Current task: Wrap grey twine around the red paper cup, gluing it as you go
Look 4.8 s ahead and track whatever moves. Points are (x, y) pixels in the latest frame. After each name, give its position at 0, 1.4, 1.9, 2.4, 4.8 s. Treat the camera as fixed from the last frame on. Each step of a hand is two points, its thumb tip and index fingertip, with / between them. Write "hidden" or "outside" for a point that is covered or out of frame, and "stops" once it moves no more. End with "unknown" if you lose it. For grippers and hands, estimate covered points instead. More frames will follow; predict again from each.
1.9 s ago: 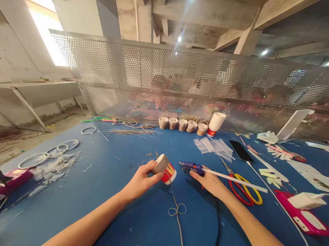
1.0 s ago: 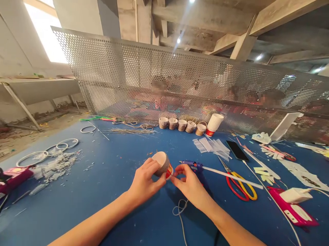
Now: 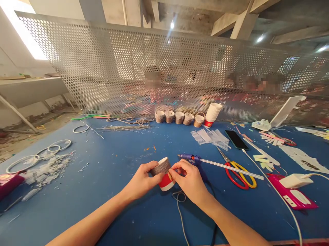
red paper cup wrapped in twine: (164, 174) (168, 172) (164, 166) (160, 157) hidden
left hand: (163, 173)/(159, 179) (164, 166)/(168, 171) (162, 171)/(161, 169) (157, 161)/(157, 162) unknown
right hand: (171, 170)/(171, 174) (172, 170)/(173, 168) (174, 175)/(174, 179) (217, 196)/(218, 203) unknown

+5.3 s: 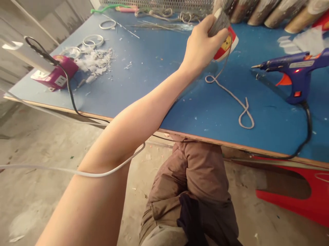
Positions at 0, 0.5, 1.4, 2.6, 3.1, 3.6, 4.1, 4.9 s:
red paper cup wrapped in twine: (224, 36) (226, 41) (231, 50) (227, 60) (229, 59) (228, 61) (233, 59) (232, 62)
blue hot glue gun: (296, 70) (296, 70) (311, 49) (288, 64) (280, 72) (294, 65) (308, 62) (313, 62)
grey twine: (229, 92) (232, 96) (239, 103) (236, 104) (237, 104) (238, 104) (243, 103) (243, 103)

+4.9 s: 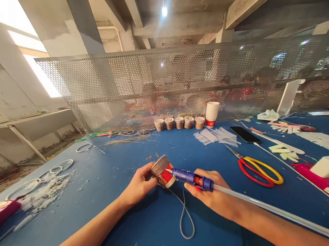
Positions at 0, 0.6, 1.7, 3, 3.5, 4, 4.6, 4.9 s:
red paper cup wrapped in twine: (164, 172) (164, 173) (162, 171) (158, 166) (159, 164) (162, 168) (166, 175) (168, 180)
blue hot glue gun: (192, 178) (194, 172) (197, 159) (194, 158) stops
left hand: (161, 180)/(165, 172) (159, 181)/(164, 172) (159, 177)/(159, 174) (157, 172)/(158, 170) (157, 172)/(157, 171) (163, 179)/(165, 174) (162, 183)/(167, 171) (168, 185)/(172, 175)
right hand: (187, 182)/(195, 190) (188, 178)/(192, 186) (190, 163)/(193, 173) (168, 171)/(171, 171) (172, 169)/(179, 178) (173, 176)/(173, 180) (175, 181)/(175, 182) (178, 178)/(176, 184)

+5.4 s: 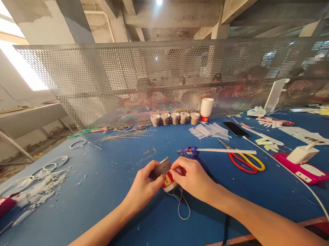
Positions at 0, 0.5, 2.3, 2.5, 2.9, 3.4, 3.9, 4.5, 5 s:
red paper cup wrapped in twine: (166, 174) (166, 174) (165, 174) (164, 175) (163, 176) (166, 163) (167, 166) (170, 176) (167, 171)
left hand: (163, 175)/(163, 176) (163, 175)/(161, 177) (156, 172)/(157, 181) (152, 168)/(155, 180) (153, 165)/(157, 179) (158, 165)/(163, 167) (159, 163)/(162, 164) (162, 168)/(167, 168) (163, 174)/(164, 168)
right hand: (173, 171)/(174, 175) (172, 169)/(173, 173) (172, 170)/(173, 172) (171, 171)/(173, 172) (169, 173)/(172, 173) (171, 175)/(172, 168) (174, 168)/(172, 172) (173, 168)/(172, 175) (174, 168)/(173, 174)

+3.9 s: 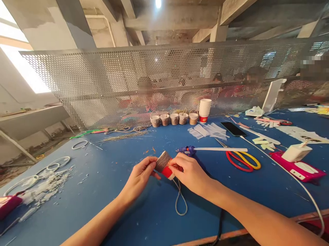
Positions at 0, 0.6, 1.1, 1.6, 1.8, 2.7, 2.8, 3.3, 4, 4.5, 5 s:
red paper cup wrapped in twine: (166, 165) (168, 174) (164, 170) (163, 169) (163, 167) (155, 160) (155, 162) (151, 167) stops
left hand: (157, 162)/(160, 163) (160, 167)/(165, 167) (161, 172)/(162, 167) (160, 174)/(161, 169) (157, 173)/(159, 170) (156, 166)/(160, 161) (155, 167)/(160, 156) (134, 175)/(146, 170) (39, 188)/(29, 203) (58, 189)/(53, 192) (69, 193)/(64, 198)
right hand: (172, 167)/(170, 170) (171, 166)/(169, 173) (172, 167)/(170, 173) (171, 170)/(173, 174) (171, 169)/(172, 172) (176, 161)/(171, 160) (178, 154)/(172, 154) (146, 148)/(125, 160) (93, 154)/(92, 160) (46, 189)/(50, 188) (53, 190)/(53, 193)

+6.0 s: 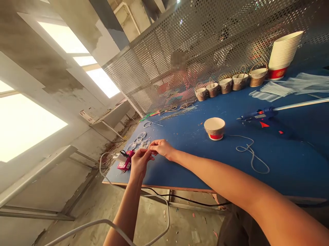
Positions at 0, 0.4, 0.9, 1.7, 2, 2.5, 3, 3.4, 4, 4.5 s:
left hand: (153, 150)/(150, 152) (154, 150)/(152, 149) (146, 138)/(147, 140) (140, 136)/(146, 131) (131, 140)/(134, 140) (154, 140)/(152, 137) (213, 131)/(221, 124) (216, 133)/(221, 127) (212, 132)/(217, 125) (210, 128)/(212, 123)
right hand: (146, 146)/(146, 149) (149, 144)/(150, 143) (137, 163)/(140, 147) (131, 164)/(126, 155) (156, 126)/(156, 134) (179, 165)/(163, 165) (234, 135)/(226, 137) (226, 134)/(219, 128) (225, 130)/(223, 129) (237, 123)/(240, 123)

